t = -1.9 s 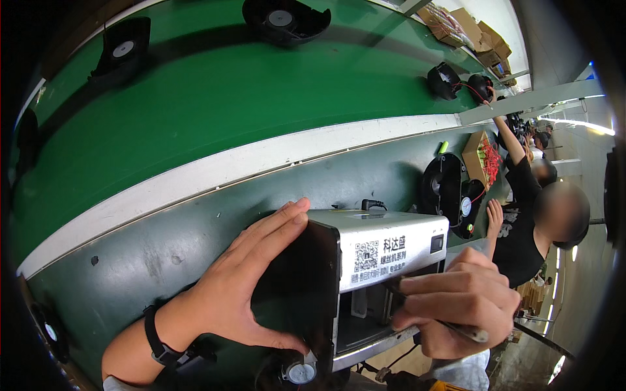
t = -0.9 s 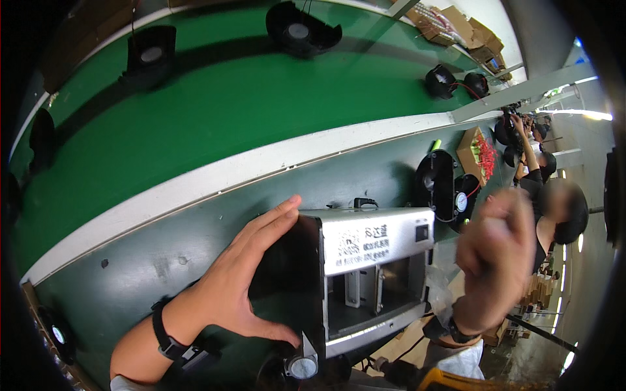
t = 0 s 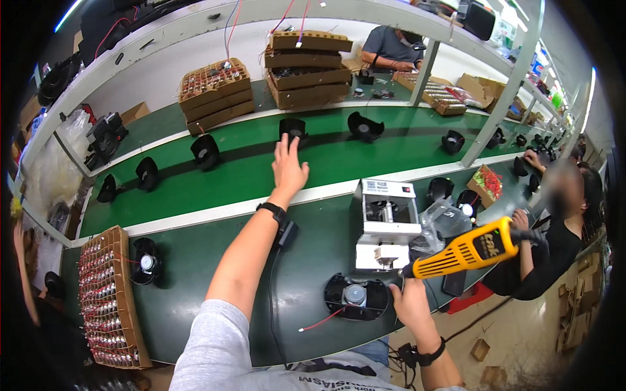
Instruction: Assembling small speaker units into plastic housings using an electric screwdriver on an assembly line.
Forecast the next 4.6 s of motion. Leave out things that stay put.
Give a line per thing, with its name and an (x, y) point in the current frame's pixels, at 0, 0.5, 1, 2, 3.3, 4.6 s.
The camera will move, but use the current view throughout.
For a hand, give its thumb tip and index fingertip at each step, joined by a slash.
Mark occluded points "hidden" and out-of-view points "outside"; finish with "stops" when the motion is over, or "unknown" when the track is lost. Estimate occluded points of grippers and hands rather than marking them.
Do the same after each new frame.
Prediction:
metal tweezers: hidden hidden hidden hidden (393, 279) (415, 279)
black speaker housing with red wire: (292, 131) (275, 145) (171, 256) hidden (174, 250) (174, 250)
black speaker housing with red wire: (365, 127) (365, 127) (365, 127) (377, 126) (215, 240) (206, 242)
left hand: (304, 165)/(297, 140) (273, 169)/(267, 159) (185, 280)/(171, 272) (378, 156)/(378, 146) (216, 262)/(220, 257) (103, 87)/(109, 84)
right hand: (397, 286)/(401, 278) (407, 269)/(409, 265) (402, 267)/(405, 261) (385, 287)/(393, 273) (393, 280)/(403, 264) (378, 361)/(378, 360)

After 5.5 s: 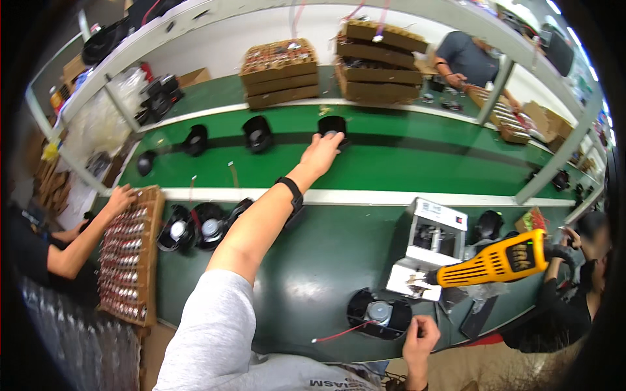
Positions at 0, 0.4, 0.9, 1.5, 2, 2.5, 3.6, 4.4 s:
black speaker housing with red wire: (333, 130) (313, 203) (287, 231) (287, 231) (287, 231) (287, 231) (299, 226) (208, 268)
black speaker housing with red wire: (257, 134) (257, 134) (257, 134) (284, 124) (208, 251) (177, 271) stops
clear plastic bag of screws: (479, 290) (479, 290) (479, 290) (479, 290) (475, 264) (475, 268) (472, 283) (458, 296)
left hand: (337, 153)/(340, 139) (312, 235)/(315, 220) (287, 166)/(278, 149) (271, 131)/(271, 124) (186, 288)/(183, 281) (182, 302)/(178, 297) (305, 262)/(313, 248) (213, 297)/(218, 287)
right hand: (415, 322)/(414, 324) (422, 313)/(420, 316) (424, 314)/(423, 315) (453, 321)/(460, 319) (477, 258)/(475, 253) (472, 248)/(467, 226) (462, 259)/(457, 248) (480, 254)/(481, 271)

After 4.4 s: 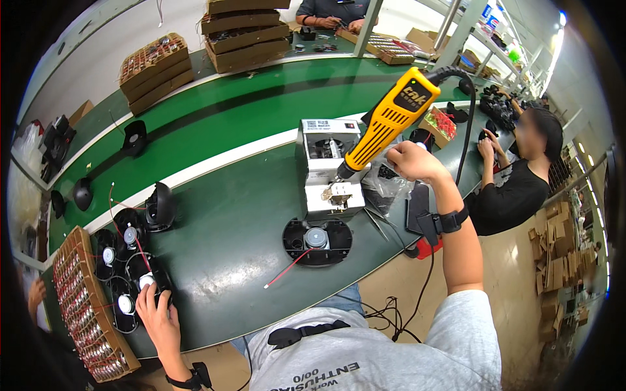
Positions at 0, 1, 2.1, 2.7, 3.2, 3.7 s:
handful of small black screws: (389, 162) (347, 142) hidden hidden hidden hidden
clear plastic bag of screws: (385, 184) (385, 184) (406, 188) (406, 186) (393, 168) hidden
left hand: (168, 308)/(165, 294) (250, 261)/(238, 245) (287, 219)/(284, 212) (284, 221)/(279, 212) (284, 211)/(281, 207) (284, 209)/(280, 206)
right hand: (388, 154)/(397, 169) (352, 119)/(345, 129) (379, 203)/(377, 176) (381, 181)/(375, 178) (381, 172)/(387, 178) (361, 98)/(361, 121)

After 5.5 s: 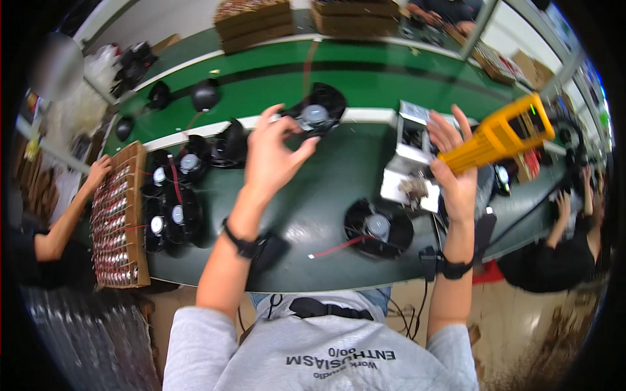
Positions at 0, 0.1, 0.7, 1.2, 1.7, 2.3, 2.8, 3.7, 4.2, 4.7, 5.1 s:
yellow electric screwdriver: (494, 137) (489, 134) (480, 151) (480, 151) (491, 165) (468, 227) (467, 231) (413, 231) (407, 239) (461, 248) (488, 241)
black speaker housing with red wire: (379, 229) (379, 229) (360, 240) (357, 238) (358, 239) (360, 242) (358, 239) (360, 234) (358, 233) (364, 241) (360, 241)
black speaker housing with red wire: (315, 111) (297, 145) (243, 197) stops
left hand: (312, 142)/(295, 134) (289, 180)/(272, 173) (233, 231)/(222, 220) (332, 282)/(352, 250) (347, 263)/(359, 246) (343, 265)/(353, 254) (345, 261)/(355, 253) (348, 266)/(360, 251) (345, 267)/(356, 255) (349, 266)/(361, 255) (343, 269)/(357, 247)
right hand: (430, 160)/(452, 111) (446, 166)/(469, 130) (364, 261)/(378, 236) (386, 264)/(409, 227) (554, 153)/(470, 94) (508, 259)/(489, 179) (513, 168)/(494, 173) (379, 227)/(394, 213) (345, 233)/(375, 219) (407, 221)/(431, 163) (394, 251)/(419, 225)

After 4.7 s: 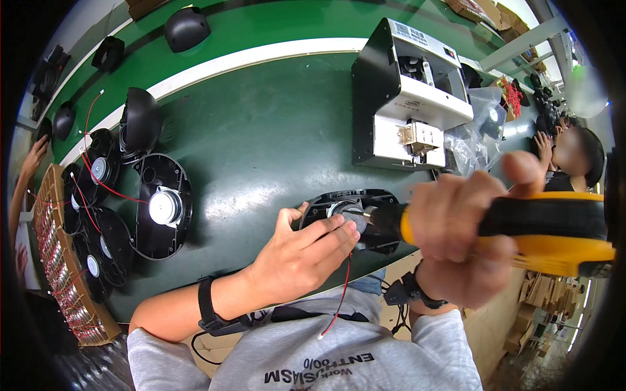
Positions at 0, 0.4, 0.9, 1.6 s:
yellow electric screwdriver: (509, 230) (524, 208) (484, 88) (484, 88)
left hand: (335, 254)/(349, 239) (327, 259)/(342, 231) (325, 256)/(344, 211) (322, 250)/(339, 218)
right hand: (494, 244)/(501, 110) (412, 242)/(437, 194) (350, 240)/(359, 209) (353, 236)/(359, 207)

